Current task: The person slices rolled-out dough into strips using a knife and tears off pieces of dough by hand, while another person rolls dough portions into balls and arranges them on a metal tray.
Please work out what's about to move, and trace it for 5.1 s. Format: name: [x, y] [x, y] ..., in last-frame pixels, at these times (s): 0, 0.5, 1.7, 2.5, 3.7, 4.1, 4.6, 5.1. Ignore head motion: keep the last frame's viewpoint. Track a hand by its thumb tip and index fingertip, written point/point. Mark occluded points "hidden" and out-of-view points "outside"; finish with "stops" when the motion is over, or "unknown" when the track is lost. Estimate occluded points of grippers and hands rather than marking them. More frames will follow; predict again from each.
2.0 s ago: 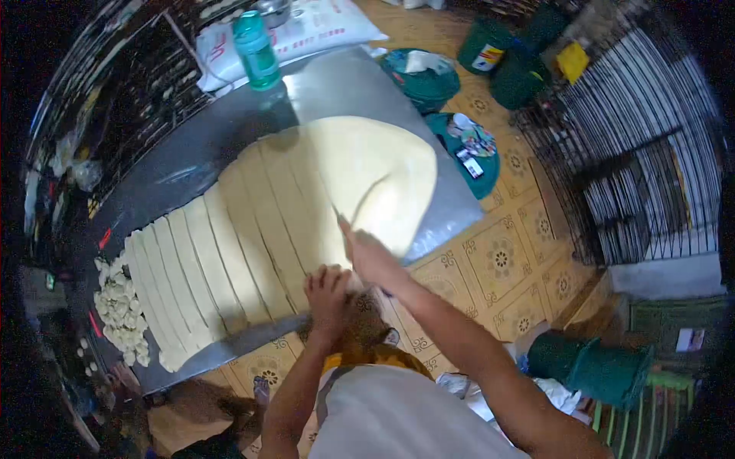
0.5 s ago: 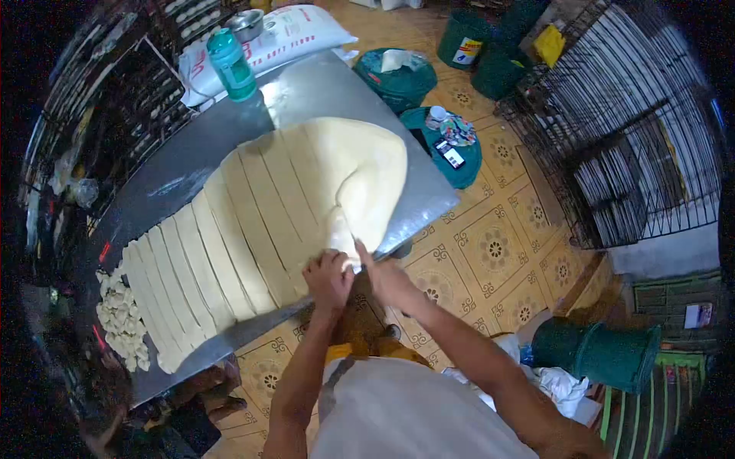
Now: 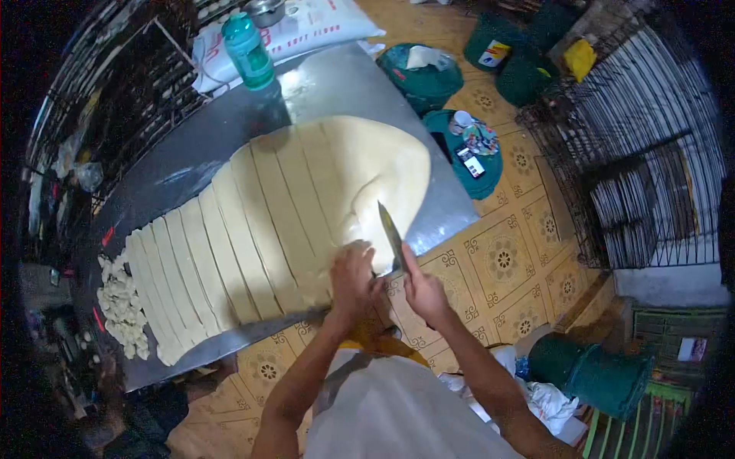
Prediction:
kitchen knife with blue handle: [393, 236] [366, 152] [410, 229] [371, 123] [408, 156] [454, 259] [367, 108] [363, 110]
left hand: [377, 277]/[372, 253] [370, 268]/[365, 240] [396, 257]/[395, 235] [392, 251]/[393, 224] [395, 247]/[392, 226] [396, 242]/[393, 225] [397, 244]/[390, 232] [346, 400]/[346, 394]
right hand: [409, 279]/[410, 246] [372, 175]/[369, 146] [431, 275]/[431, 243] [374, 135]/[373, 121] [414, 173]/[409, 151] [468, 271]/[464, 241] [395, 119]/[388, 109] [349, 294]/[337, 290]

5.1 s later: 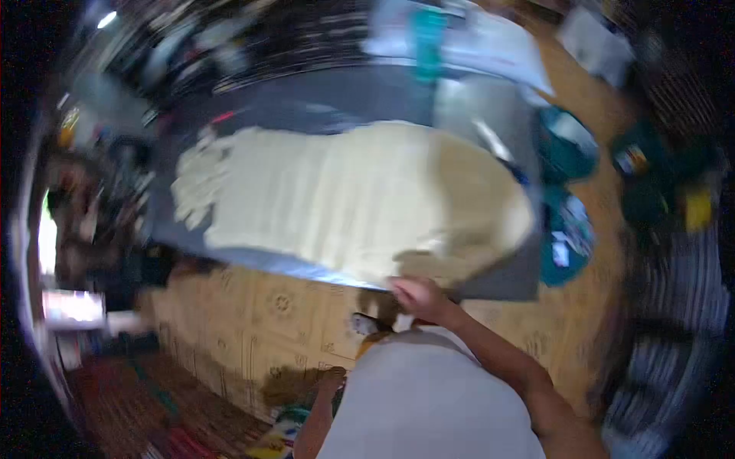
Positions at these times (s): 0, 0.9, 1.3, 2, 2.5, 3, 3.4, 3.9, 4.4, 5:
long strip of dough: [227, 193] [227, 193] [227, 193] [223, 188] [202, 238] [214, 227] [221, 217] [229, 216] [237, 216] [233, 209]
left hand: [328, 367]/[332, 362] [240, 293]/[246, 286] [211, 188]/[213, 186] [222, 154]/[229, 148] [157, 242]/[163, 232] [190, 250]/[186, 244] [183, 255]/[184, 252] [198, 254]/[201, 252] [194, 249]/[197, 256] [193, 244]/[192, 237]
right hand: [399, 291]/[392, 281] [240, 271]/[237, 265] [240, 235]/[237, 227] [222, 217]/[222, 212] [212, 209]/[216, 205] [188, 230]/[189, 223] [202, 215]/[203, 208] [188, 265]/[191, 257] [204, 261]/[211, 256] [196, 266]/[198, 258]

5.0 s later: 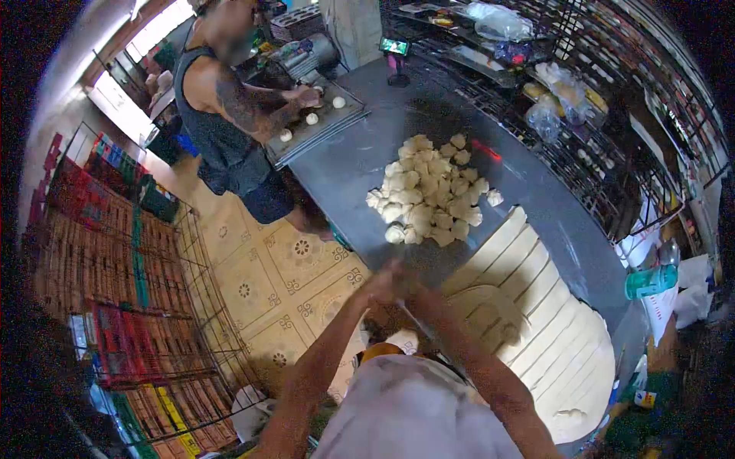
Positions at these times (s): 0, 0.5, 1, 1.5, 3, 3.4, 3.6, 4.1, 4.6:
long strip of dough: [480, 295] [487, 293] [481, 297] [485, 299] [498, 310] [500, 314] [502, 317] [502, 316] [497, 327]
left hand: [407, 286]/[405, 271] [415, 301]/[412, 297] [412, 279]/[411, 279] [429, 301]/[429, 296] [438, 291]/[436, 291] [440, 278]/[437, 259] [450, 310]/[457, 297] [463, 303]/[454, 300] [448, 285]/[455, 271]
right hand: [399, 319]/[401, 306] [411, 309]/[415, 296] [404, 317]/[405, 308] [417, 314]/[418, 298] [433, 316]/[432, 302] [429, 309]/[432, 291] [446, 320]/[449, 304] [457, 318]/[458, 306] [449, 312]/[450, 298]

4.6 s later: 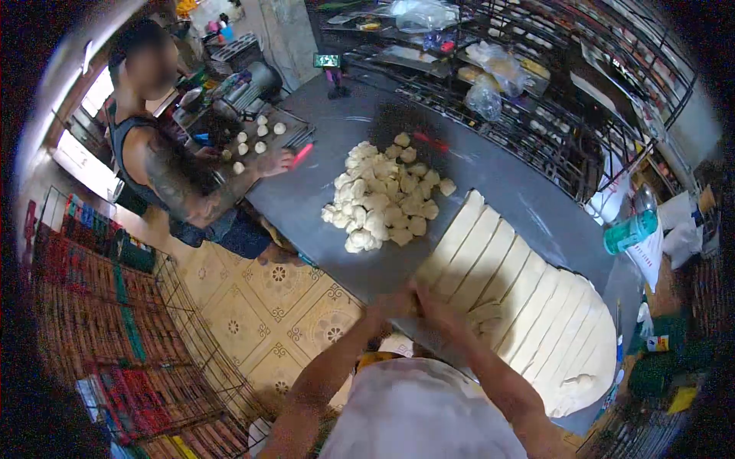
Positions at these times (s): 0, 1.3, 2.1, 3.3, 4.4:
long strip of dough: [471, 313] [439, 316] [443, 307] [438, 304] [427, 281]
left hand: [413, 282]/[418, 267] [415, 298]/[416, 290] [433, 284]/[424, 276] [435, 312]/[430, 303] [415, 243]/[405, 225]
right hand: [416, 308]/[415, 295] [424, 314]/[423, 299] [428, 304]/[429, 297] [430, 315]/[431, 292] [424, 294]/[422, 283]

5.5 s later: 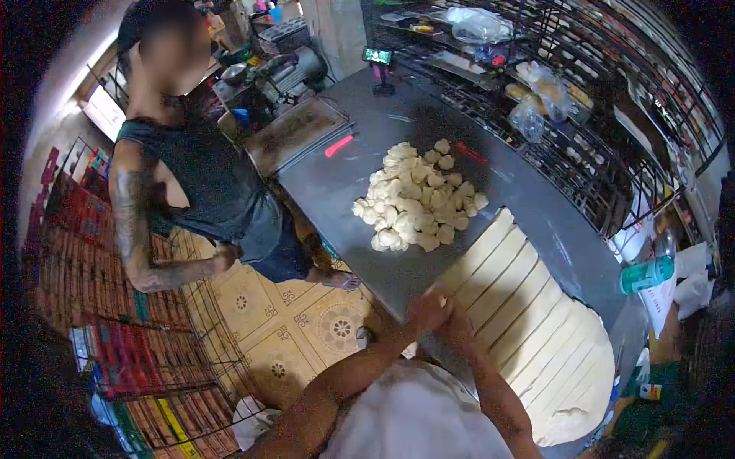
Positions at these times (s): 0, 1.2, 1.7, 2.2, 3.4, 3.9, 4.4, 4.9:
long strip of dough: [472, 260] [472, 260] [472, 260] [472, 260] [438, 274] [435, 316] [511, 335] [509, 332]
left hand: [446, 300]/[438, 298] [433, 304]/[433, 300] [444, 296]/[436, 301] [461, 282]/[471, 264] [346, 273]/[346, 260] [368, 285]/[368, 265] [449, 329]/[448, 323] [447, 313]/[437, 314]
right hand: [441, 321]/[444, 311] [436, 310]/[431, 304] [446, 340]/[443, 338] [470, 348]/[476, 341] [451, 277]/[460, 269] [443, 332]/[449, 309] [459, 353]/[464, 326] [434, 334]/[442, 313]

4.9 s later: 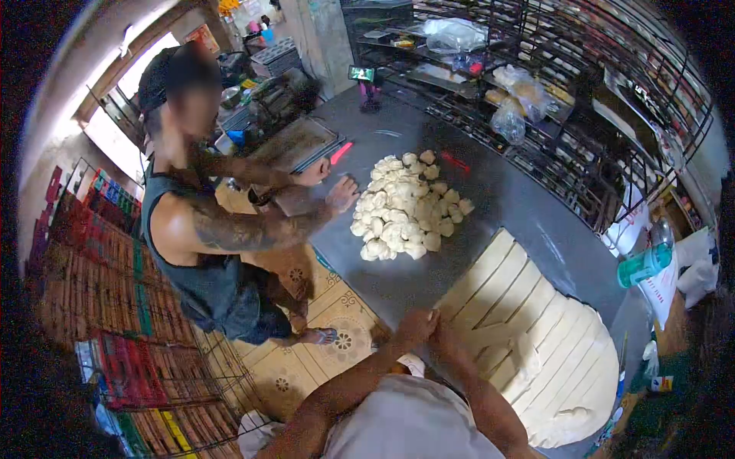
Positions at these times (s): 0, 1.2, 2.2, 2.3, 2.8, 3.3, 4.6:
long strip of dough: [500, 333] [503, 334] [504, 336] [507, 337] [502, 344] [509, 348] [511, 355]
left hand: [435, 316]/[426, 319] [448, 316]/[435, 316] [460, 327]/[456, 318] [465, 327]/[457, 316] [448, 308]/[441, 292] [461, 339]/[464, 324] [461, 341]/[458, 332]
right hand: [423, 338]/[430, 317] [438, 337]/[441, 319] [449, 340]/[454, 324] [451, 344]/[456, 329] [436, 358]/[437, 345] [454, 345]/[461, 331] [456, 349]/[463, 335]

